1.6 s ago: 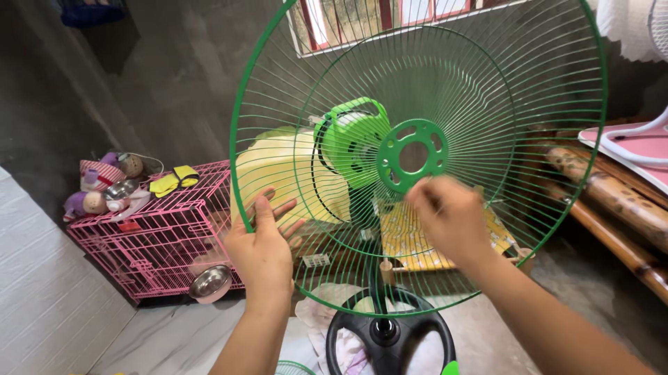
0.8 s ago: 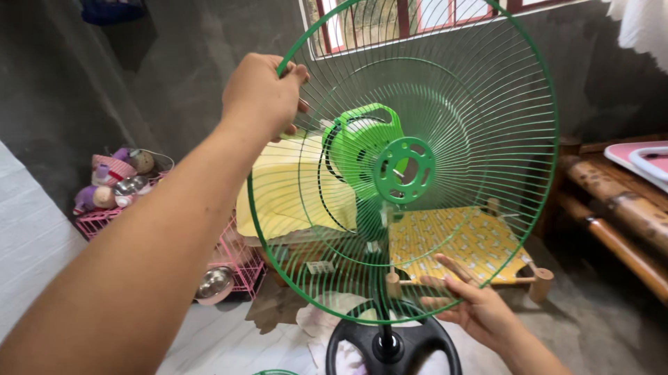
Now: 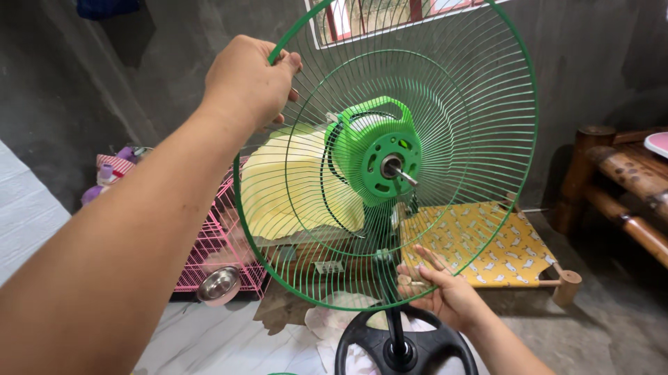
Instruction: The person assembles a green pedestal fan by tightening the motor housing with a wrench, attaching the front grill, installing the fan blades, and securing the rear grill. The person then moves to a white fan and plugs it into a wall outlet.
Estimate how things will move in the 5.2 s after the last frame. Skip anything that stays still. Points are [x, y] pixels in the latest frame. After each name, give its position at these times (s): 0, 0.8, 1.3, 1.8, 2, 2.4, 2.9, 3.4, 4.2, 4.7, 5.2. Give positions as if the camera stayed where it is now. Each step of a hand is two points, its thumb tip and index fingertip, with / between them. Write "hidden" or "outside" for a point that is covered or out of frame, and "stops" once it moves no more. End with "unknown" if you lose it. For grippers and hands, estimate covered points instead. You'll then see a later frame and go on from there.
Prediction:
green wire rear fan grill: [388, 156] [381, 155] [374, 150] [372, 149] [373, 152] [370, 152] [367, 150] [371, 152] [358, 156] stops
left hand: [298, 57]/[295, 73] [385, 200]/[374, 117] [379, 197]/[366, 110] [383, 187]/[365, 111] [383, 194]/[368, 113] [380, 192]/[365, 113] [377, 191]/[360, 112] [380, 194]/[367, 113] [363, 207]/[352, 115] [372, 197]/[350, 116] [374, 197]/[350, 113]
right hand: [425, 267]/[416, 247] [416, 256]/[405, 239] [410, 256]/[400, 239] [409, 256]/[399, 239] [409, 258]/[398, 242] [405, 258]/[394, 241] [405, 257]/[394, 241] [407, 259]/[396, 243] [399, 271]/[390, 253] [391, 265]/[381, 247] [398, 265]/[389, 246]

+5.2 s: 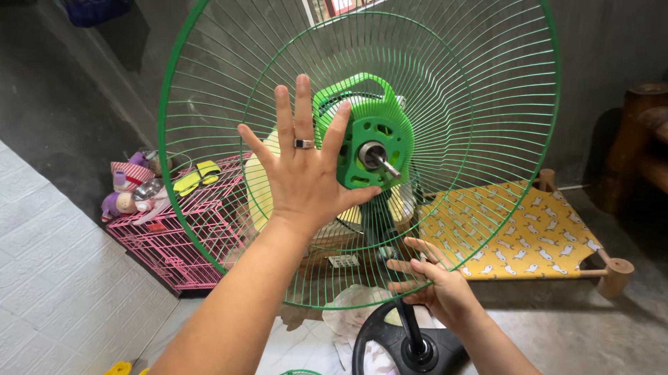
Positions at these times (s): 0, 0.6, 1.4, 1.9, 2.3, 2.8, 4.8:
green wire rear fan grill: [368, 144] [370, 144] [381, 139] [380, 139] [379, 140] [383, 138] [409, 188]
left hand: [381, 193]/[348, 105] [379, 193]/[353, 98] [188, 110]/[205, 86] [201, 103]/[220, 87] [353, 171]/[324, 88] [403, 188]/[401, 110] [441, 212]/[445, 132]
right hand: [416, 262]/[408, 241] [410, 263]/[402, 244] [418, 261]/[411, 244] [416, 265]/[410, 246] [409, 262]/[403, 243] [414, 253]/[404, 243] outside

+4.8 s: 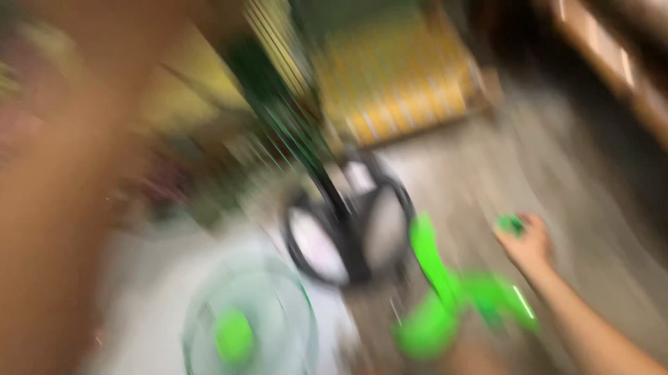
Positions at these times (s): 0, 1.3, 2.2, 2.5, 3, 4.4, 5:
green wire rear fan grill: [250, 73] outside outside outside outside outside outside
green plastic grill lock nut: [510, 224] outside outside outside outside outside outside
left hand: [309, 97]/outside [220, 57]/outside [229, 71]/outside [222, 56]/outside [228, 50]/outside [223, 64]/outside [219, 75]/outside
right hand: [492, 229]/[519, 215] [204, 59]/outside [191, 52]/outside [202, 55]/outside [193, 61]/outside [184, 53]/outside [186, 48]/outside

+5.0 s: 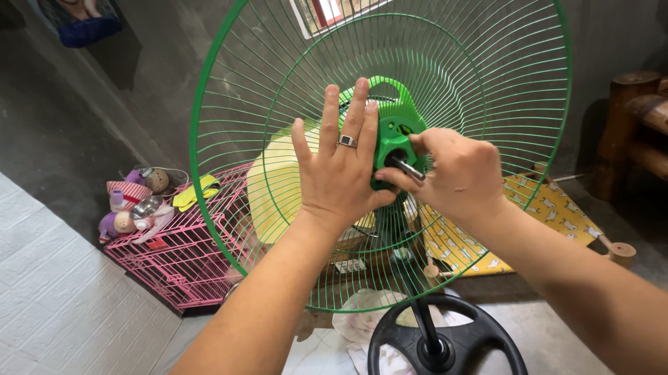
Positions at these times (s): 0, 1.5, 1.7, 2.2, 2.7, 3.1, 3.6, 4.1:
left hand: [391, 195]/[369, 107] [399, 190]/[369, 99] [404, 188]/[370, 97] stops
right hand: [384, 182]/[412, 143] [394, 198]/[422, 166] [397, 198]/[423, 178] [402, 195]/[421, 159] [407, 191]/[427, 174] [408, 197]/[430, 192] [405, 187]/[421, 157] [399, 188]/[427, 159]

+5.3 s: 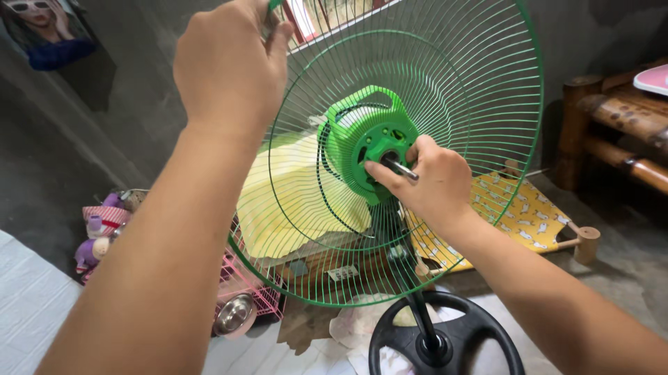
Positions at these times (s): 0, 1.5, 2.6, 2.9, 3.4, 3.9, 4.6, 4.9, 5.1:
green wire rear fan grill: [383, 148] [399, 146] [401, 136] [413, 178] stops
green plastic grill lock nut: [388, 159] [392, 164] [394, 157] [414, 168] [421, 197] [422, 194] [427, 191] [424, 198] [423, 196]
left hand: [296, 37]/[268, 23] [387, 203]/[381, 122] [389, 201]/[378, 119] [193, 113]/[179, 96] [362, 128]/[360, 99] [409, 153]/[408, 126] [400, 156]/[407, 139] [409, 156]/[418, 144] [404, 154]/[415, 144]
right hand: [370, 172]/[412, 162] [391, 196]/[390, 135] [377, 182]/[403, 139] [397, 196]/[430, 153] [413, 221]/[436, 182] [408, 210]/[441, 189] [434, 211]/[414, 189] [435, 201]/[423, 187] [427, 211]/[425, 185]

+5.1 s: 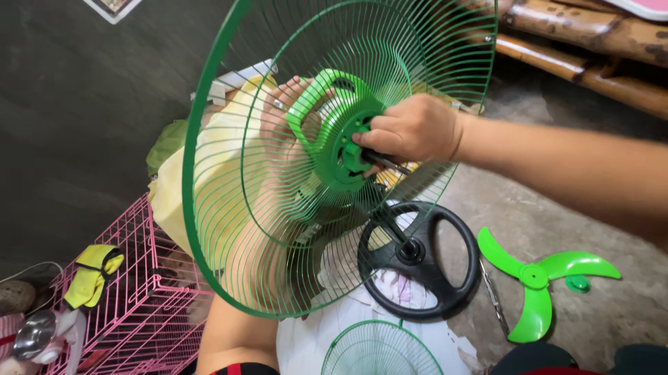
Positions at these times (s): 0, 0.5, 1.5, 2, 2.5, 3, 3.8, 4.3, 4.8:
green plastic grill lock nut: [360, 149] [362, 151] [369, 149] stops
left hand: [324, 110]/[329, 95] [323, 112]/[330, 94] [332, 110]/[329, 91] [332, 109]/[336, 92] [329, 111]/[321, 91] [331, 108]/[335, 94] [341, 111]/[324, 79] [333, 103]/[335, 88] [332, 103]/[337, 90]
right hand: [370, 163]/[359, 136] [351, 178]/[379, 138] [376, 174]/[354, 153] [378, 179]/[360, 159] [370, 183]/[364, 141] [360, 177]/[370, 129] [389, 172]/[364, 147] [389, 175]/[367, 154] [382, 180]/[366, 147]

